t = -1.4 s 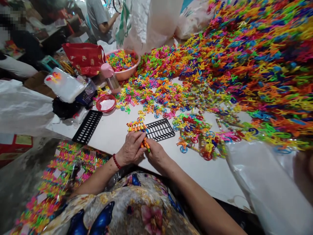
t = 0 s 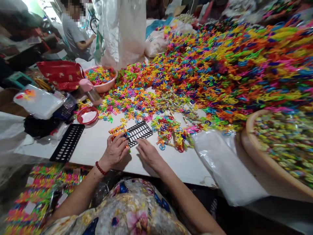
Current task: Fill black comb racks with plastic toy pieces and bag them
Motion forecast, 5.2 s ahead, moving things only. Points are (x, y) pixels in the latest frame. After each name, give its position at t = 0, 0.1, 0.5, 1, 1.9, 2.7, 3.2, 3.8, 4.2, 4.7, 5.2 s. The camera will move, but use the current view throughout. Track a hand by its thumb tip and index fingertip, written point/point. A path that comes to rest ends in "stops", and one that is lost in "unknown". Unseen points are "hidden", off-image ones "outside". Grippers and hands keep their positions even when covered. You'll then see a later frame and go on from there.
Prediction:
yellow toy bicycle: hidden (180, 138) (179, 140) (132, 142) (132, 145) hidden hidden hidden hidden hidden hidden
red and yellow toy bicycle: hidden hidden hidden hidden hidden hidden (180, 134) (176, 132) (144, 135) (133, 141) hidden
left hand: (128, 147)/(131, 142) (128, 147)/(131, 143) (129, 149)/(132, 144) (130, 149)/(127, 134) (131, 148)/(132, 134) (133, 146)/(134, 144) (132, 145)/(133, 143) (132, 146)/(135, 137) (132, 145)/(132, 131) (132, 146)/(132, 131) (135, 147)/(136, 136)
right hand: (139, 147)/(135, 141) (153, 144)/(149, 139) (182, 144)/(180, 141) (128, 144)/(128, 145) (131, 147)/(128, 147) (176, 136)/(177, 136) (183, 134)/(183, 132) (171, 134)/(172, 133) (139, 140)/(139, 140) (131, 143)/(129, 143) unknown

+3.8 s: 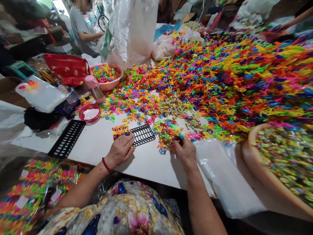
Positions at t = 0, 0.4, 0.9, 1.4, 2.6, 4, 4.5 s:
red and yellow toy bicycle: (178, 138) (146, 138) (134, 143) hidden hidden hidden hidden
green and red toy bicycle: hidden hidden hidden hidden hidden (149, 134) (135, 133)
left hand: (133, 148)/(137, 140) (133, 148)/(135, 134) (133, 148)/(135, 134) (135, 150)/(137, 139) (132, 152)/(135, 138) (130, 142)/(135, 129) (133, 138)/(136, 125)
right hand: (173, 139)/(174, 138) (140, 143)/(140, 142) (132, 145)/(130, 145) unknown

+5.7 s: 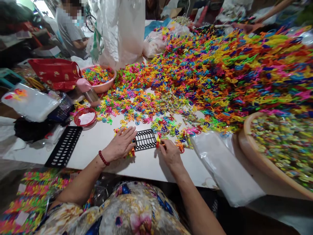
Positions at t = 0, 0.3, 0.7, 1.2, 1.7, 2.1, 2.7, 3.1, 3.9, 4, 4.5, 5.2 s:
black comb rack: (139, 140) (139, 140) (140, 139) (141, 139) (142, 144) stops
yellow toy bicycle with red wheels: (159, 141) (143, 147) (139, 148) (138, 152) hidden hidden hidden hidden hidden hidden hidden hidden
orange toy bicycle with blue wheels: hidden (165, 144) (165, 144) (165, 144) (165, 144) (160, 144) (143, 140) (140, 142) hidden hidden hidden hidden
yellow toy bicycle with blue wheels: hidden hidden hidden hidden hidden hidden hidden hidden (159, 131) (158, 132) (143, 139) (141, 142)
orange toy bicycle with red wheels: hidden (179, 145) (179, 145) (179, 145) (179, 145) (179, 145) (179, 145) (179, 145) (179, 145) (179, 145) (179, 145) (166, 150)
left hand: (135, 144)/(139, 133) (134, 144)/(138, 133) (135, 143)/(138, 132) (136, 148)/(140, 144) (134, 153)/(138, 151) (141, 150)/(143, 136) (140, 148)/(140, 131) (140, 148)/(141, 132) (140, 148)/(144, 136) (140, 148)/(144, 136) (140, 149)/(144, 133) (140, 148)/(143, 137)
right hand: (161, 144)/(158, 142) (140, 149)/(140, 150) (137, 149)/(135, 150) (136, 150)/(133, 149) (168, 147)/(163, 143) (164, 146)/(161, 144) (141, 141)/(139, 143) (141, 142)/(137, 142) (158, 136)/(158, 133) (156, 137)/(156, 132) (143, 141)/(140, 137) (156, 146)/(152, 141)

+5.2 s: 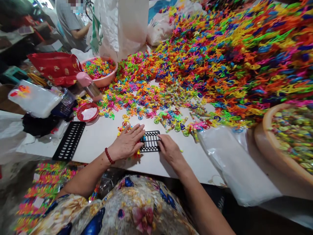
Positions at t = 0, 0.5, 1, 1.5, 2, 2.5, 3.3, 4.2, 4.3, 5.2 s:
orange toy bicycle with red wheels: (162, 149) (158, 150) (142, 152) (142, 153) (141, 154) (140, 154) hidden hidden hidden hidden
green and yellow toy bicycle: hidden hidden hidden (162, 120) (164, 120) (157, 140) (146, 152) (148, 154) (148, 155) (144, 156)
yellow toy bicycle with navy wheels: hidden hidden hidden hidden hidden hidden hidden hidden (174, 124) (156, 132)
left hand: (142, 144)/(145, 132) (141, 143)/(146, 131) (141, 142)/(147, 131) (142, 145)/(148, 137) (142, 145)/(149, 137) (142, 145)/(149, 135) (143, 145)/(149, 135) (144, 148)/(149, 138) (146, 146)/(151, 132) (146, 149)/(148, 130)
right hand: (159, 142)/(155, 137) (158, 151)/(155, 148) (145, 154)/(139, 148) (142, 151)/(138, 151) (164, 125)/(163, 126) (153, 142)/(152, 141) (148, 152)/(143, 150) (158, 141)/(154, 138) (168, 130)/(168, 129) (151, 134)/(151, 133)

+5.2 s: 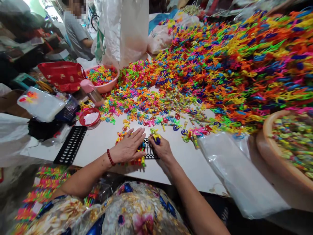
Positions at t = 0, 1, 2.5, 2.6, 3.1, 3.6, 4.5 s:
yellow toy bicycle with navy wheels: (156, 137) (145, 144) hidden hidden hidden hidden hidden
toy bicycle with teal wheels: hidden (164, 122) (150, 145) (150, 145) hidden hidden hidden
toy bicycle with red and blue wheels: hidden hidden (191, 136) (192, 135) (182, 135) (162, 135) (153, 144)
left hand: (145, 154)/(148, 135) (146, 155)/(149, 138) (146, 154)/(152, 139) (146, 154)/(152, 140) (151, 157)/(152, 143) (150, 157)/(155, 139) (151, 158)/(157, 140)
right hand: (151, 138)/(150, 137) (160, 128)/(161, 125) (164, 140)/(160, 137) (186, 139)/(186, 137) (180, 139)/(180, 136) (156, 140)/(158, 139) (150, 143)/(147, 141)

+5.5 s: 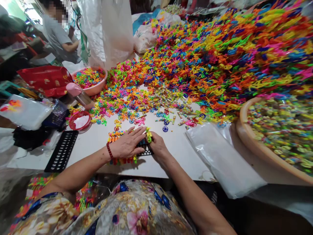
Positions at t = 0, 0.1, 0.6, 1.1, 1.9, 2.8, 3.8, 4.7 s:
black comb rack: (136, 148) (136, 147) (136, 146) (134, 147) (136, 146) (134, 150) (123, 147) (116, 145)
green and yellow toy bicycle: (135, 159) (136, 159) (135, 159) (135, 159) (135, 159) (134, 162) (124, 157) (121, 151)
green and blue toy bicycle: hidden hidden (162, 116) (163, 118) (151, 135) (148, 141) (135, 137) (130, 132)
pink toy bicycle: hidden hidden hidden (140, 121) (140, 121) (140, 121) (151, 128) (159, 143)
left hand: (145, 151)/(149, 136) (144, 151)/(148, 135) (146, 155)/(150, 135) (145, 153)/(149, 139) (145, 155)/(150, 138) (144, 159)/(150, 138) (132, 152)/(136, 134) (153, 151)/(157, 138)
right hand: (148, 138)/(146, 138) (148, 139)/(144, 138) (146, 140)/(142, 139) (157, 123)/(160, 123) (147, 136)/(146, 136) (149, 139)/(144, 139) (147, 131)/(152, 125) (157, 142)/(155, 143)

